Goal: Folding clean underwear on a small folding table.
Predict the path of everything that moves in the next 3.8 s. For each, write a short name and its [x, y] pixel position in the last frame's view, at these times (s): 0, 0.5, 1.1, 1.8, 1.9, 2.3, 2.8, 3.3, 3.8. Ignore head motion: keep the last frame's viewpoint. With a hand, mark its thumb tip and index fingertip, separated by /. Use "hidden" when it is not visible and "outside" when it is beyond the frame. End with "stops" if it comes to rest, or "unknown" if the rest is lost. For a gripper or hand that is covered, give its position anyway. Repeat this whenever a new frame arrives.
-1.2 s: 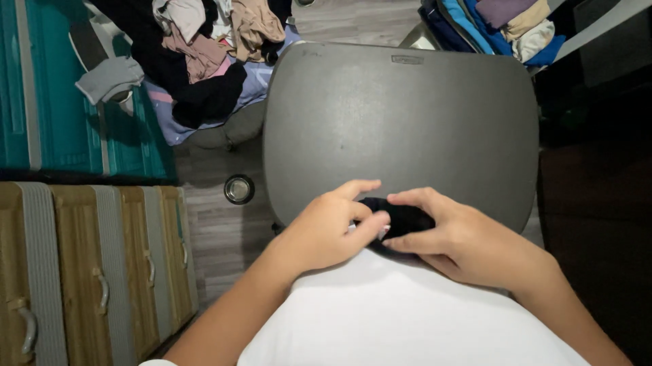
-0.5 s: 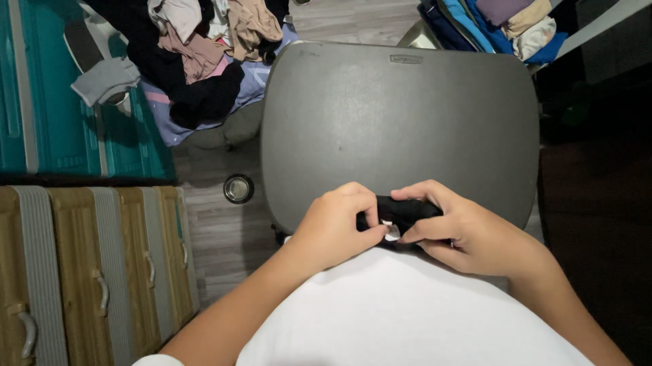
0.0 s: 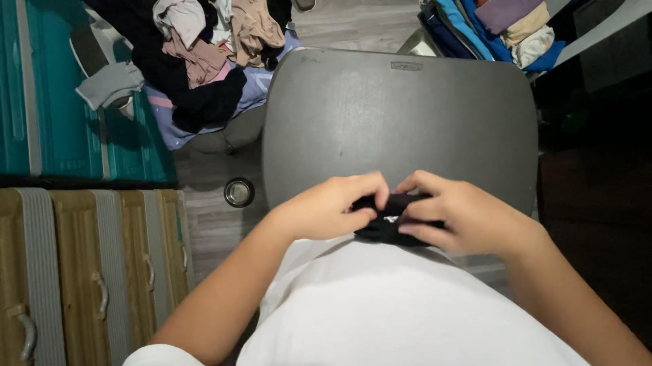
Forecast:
black underwear: [394, 218] [393, 207] [394, 190] [383, 184] [384, 181] [398, 159] [435, 152] [521, 138] [548, 133]
left hand: [371, 219]/[375, 206] [375, 210]/[381, 195] [378, 233]/[367, 219] [363, 197]/[353, 188] [371, 193]/[364, 183] [390, 134]/[378, 132] [399, 98]/[409, 127] [513, 87]/[514, 95] [529, 138]/[512, 126]
right hand: [408, 241]/[401, 226] [407, 212]/[397, 192] [401, 184]/[399, 178] [404, 205]/[407, 207] [405, 198]/[419, 207] [429, 123]/[426, 117] [473, 108]/[450, 132] [544, 99]/[528, 124] [634, 98]/[575, 108]

